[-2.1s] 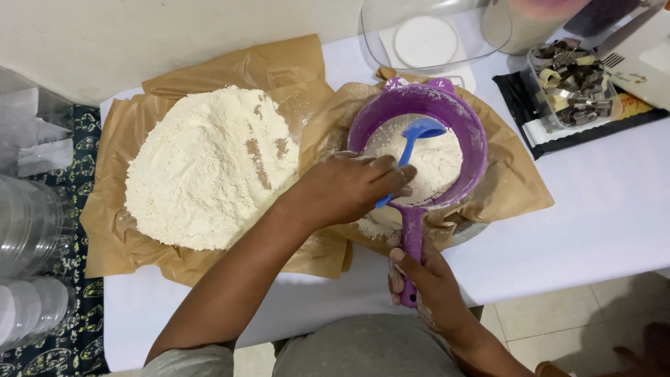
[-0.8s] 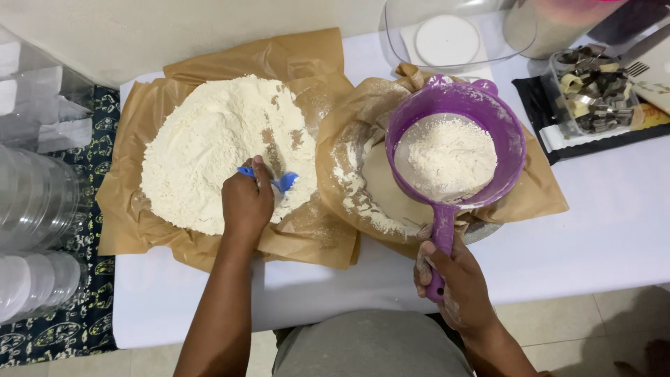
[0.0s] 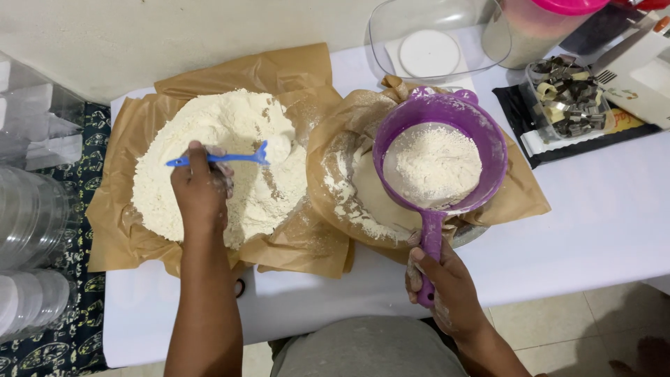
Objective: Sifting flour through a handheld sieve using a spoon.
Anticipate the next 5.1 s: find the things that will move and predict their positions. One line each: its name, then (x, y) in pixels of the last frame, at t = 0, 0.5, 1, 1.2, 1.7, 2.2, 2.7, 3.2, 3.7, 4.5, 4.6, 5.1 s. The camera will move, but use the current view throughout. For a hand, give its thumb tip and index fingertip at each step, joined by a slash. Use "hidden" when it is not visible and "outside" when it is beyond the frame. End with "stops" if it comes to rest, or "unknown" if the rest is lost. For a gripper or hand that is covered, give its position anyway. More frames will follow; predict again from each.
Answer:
purple handheld sieve: (439, 161) (428, 165) (425, 167) (432, 164) (427, 159) (421, 132) (436, 124) (429, 143) (417, 150) (417, 155) (423, 155) (424, 155)
blue plastic spoon: (232, 158) (387, 143) (415, 150) (389, 151) (408, 130) (405, 135) (411, 141) (394, 119) (428, 120) (438, 130) (434, 124) (433, 121)
left hand: (193, 144)/(223, 156) (385, 146)/(394, 148) (414, 157)/(416, 149) (395, 151)/(391, 149) (405, 143)/(412, 130) (397, 131)/(409, 139) (418, 137)/(425, 136) (400, 114)/(395, 108) (432, 121)/(430, 114) (447, 129)/(445, 117) (448, 114)/(434, 113) (438, 94)/(413, 120)
right hand: (414, 251)/(414, 248) (398, 264)/(394, 258) (398, 269)/(396, 263) (401, 268)/(399, 260) (401, 266)/(399, 258) (413, 249)/(411, 238) (434, 237)/(428, 225) (427, 258)/(421, 247) (416, 262)/(412, 250) (418, 272)/(417, 259) (419, 272)/(416, 259) (414, 272)/(414, 262)

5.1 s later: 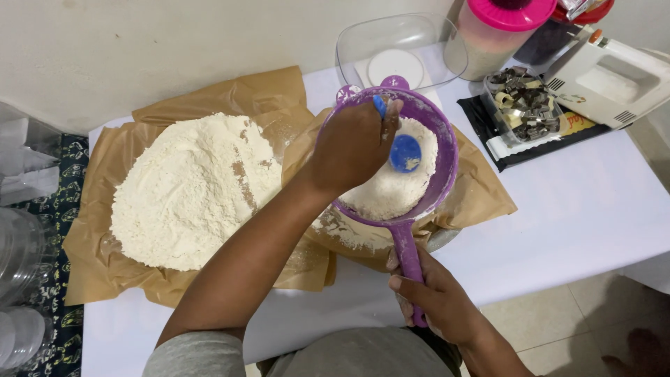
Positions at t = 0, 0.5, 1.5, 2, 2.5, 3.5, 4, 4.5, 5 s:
purple handheld sieve: (392, 165) (379, 166) (373, 167) (376, 173) (393, 172) (387, 171) (382, 174) (381, 173) (379, 181)
blue plastic spoon: (395, 133) (412, 144) (433, 138) (437, 135) (411, 140) (415, 159) (425, 144) (413, 141) (401, 157)
left hand: (396, 108)/(377, 134) (420, 133)/(421, 127) (428, 145)/(429, 124) (412, 144)/(426, 145) (386, 145)/(403, 144) (424, 143)/(404, 161) (422, 149)/(435, 146) (421, 141)/(418, 133) (396, 164)/(399, 147)
right hand: (391, 279)/(391, 269) (385, 278)/(385, 269) (375, 280)/(383, 276) (371, 282)/(377, 282) (378, 274)/(385, 271) (374, 277)/(381, 273) (371, 278)/(380, 282) (372, 275)/(379, 272) (373, 279)/(378, 279)

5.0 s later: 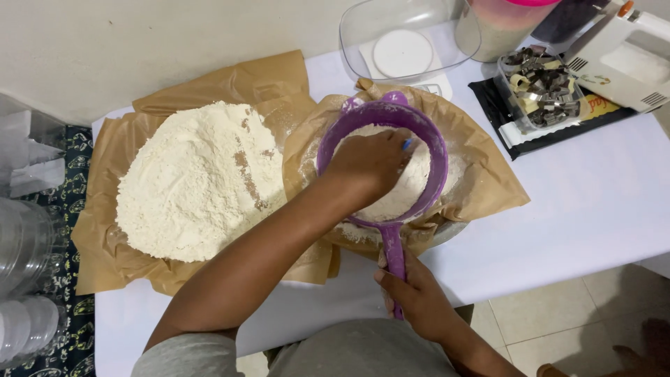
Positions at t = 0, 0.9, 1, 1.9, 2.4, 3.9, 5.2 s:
purple handheld sieve: (383, 172) (382, 169) (384, 169) (384, 158) (401, 157) (390, 163) (399, 157)
blue plastic spoon: (406, 146) (404, 124) (395, 121) (416, 145) (373, 130) (370, 184) (389, 123)
left hand: (401, 154)/(405, 135) (404, 128)/(400, 108) (404, 123)/(394, 109) (402, 166)/(419, 149) (376, 149)/(363, 148) (340, 186)/(346, 188) (390, 133)/(393, 116)
right hand: (377, 272)/(382, 272) (377, 272)/(385, 269) (378, 271)/(385, 268) (380, 264)/(387, 258) (394, 259)/(398, 254) (387, 263)/(393, 258) (387, 263)/(392, 259)

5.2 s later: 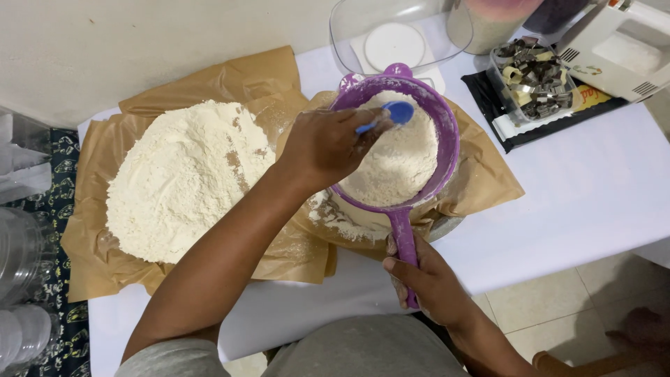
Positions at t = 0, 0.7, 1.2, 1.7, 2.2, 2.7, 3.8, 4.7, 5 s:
purple handheld sieve: (394, 153) (383, 164) (401, 155) (391, 156) (398, 155) (378, 155) (371, 160) (380, 152) (400, 152)
blue plastic spoon: (382, 119) (366, 116) (360, 135) (416, 133) (354, 149) (398, 118) (400, 133) (406, 129) (366, 124)
left hand: (383, 129)/(386, 112) (362, 97)/(339, 129) (369, 125)/(349, 149) (427, 124)/(403, 142) (364, 139)/(357, 94) (396, 122)/(392, 113) (401, 138)/(396, 124) (406, 137)/(406, 122) (376, 134)/(368, 132)
right hand: (384, 260)/(389, 256) (375, 275)/(383, 269) (387, 257)/(392, 250) (383, 259)/(388, 252) (387, 254)/(392, 249) (375, 263)/(384, 256) (373, 270)/(379, 264) (377, 261)/(384, 255) (397, 254)/(400, 248)

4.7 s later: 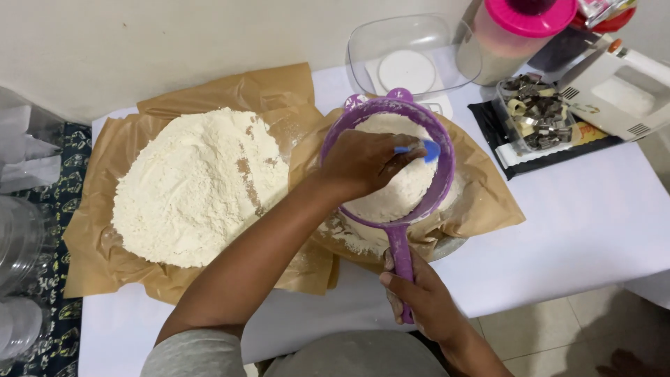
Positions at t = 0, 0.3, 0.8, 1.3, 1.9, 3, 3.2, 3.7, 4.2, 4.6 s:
purple handheld sieve: (389, 170) (410, 171) (390, 168) (410, 171) (398, 169) (367, 137) (361, 139) (375, 128) (383, 135) (381, 154)
blue plastic spoon: (418, 150) (378, 142) (410, 166) (381, 168) (421, 142) (324, 152) (325, 154) (325, 149) (327, 151) (334, 164)
left hand: (417, 157)/(417, 143) (387, 152)/(380, 149) (416, 166)/(414, 159) (381, 169)/(373, 164) (424, 159)/(426, 146) (331, 172)/(324, 155) (328, 177)/(324, 159) (327, 172)/(324, 155) (328, 172)/(325, 156) (337, 187)/(334, 168)
right hand: (380, 275)/(388, 270) (401, 269)/(404, 263) (384, 275)/(389, 269) (398, 269)/(405, 264) (389, 274)/(397, 267) (407, 243)/(408, 235) (428, 236)/(425, 238) (458, 210)/(448, 203) (461, 222)/(458, 217) (461, 243)/(438, 227)

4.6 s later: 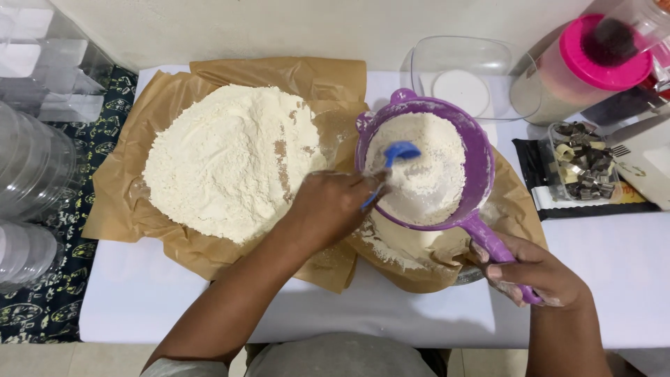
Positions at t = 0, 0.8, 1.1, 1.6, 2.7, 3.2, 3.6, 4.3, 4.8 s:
purple handheld sieve: (427, 170) (429, 169) (424, 172) (435, 162) (425, 184) (425, 190) (409, 181) (419, 174) (415, 163)
blue plastic spoon: (386, 170) (398, 187) (400, 175) (407, 170) (393, 168) (365, 172) (471, 171) (424, 185) (450, 200)
left hand: (384, 192)/(386, 173) (391, 201)/(393, 188) (404, 214)/(400, 182) (371, 223)/(356, 221) (400, 211)/(396, 201) (394, 216)/(381, 203) (387, 214)/(373, 197) (375, 187)/(378, 176) (377, 181)/(371, 164)
right hand: (491, 275)/(468, 254) (469, 279)/(465, 268) (463, 284)/(458, 274) (453, 282)/(453, 272) (410, 196)/(404, 171) (387, 182)/(367, 162) (469, 178)/(463, 164) (469, 213)/(430, 212) (449, 216)/(446, 201)

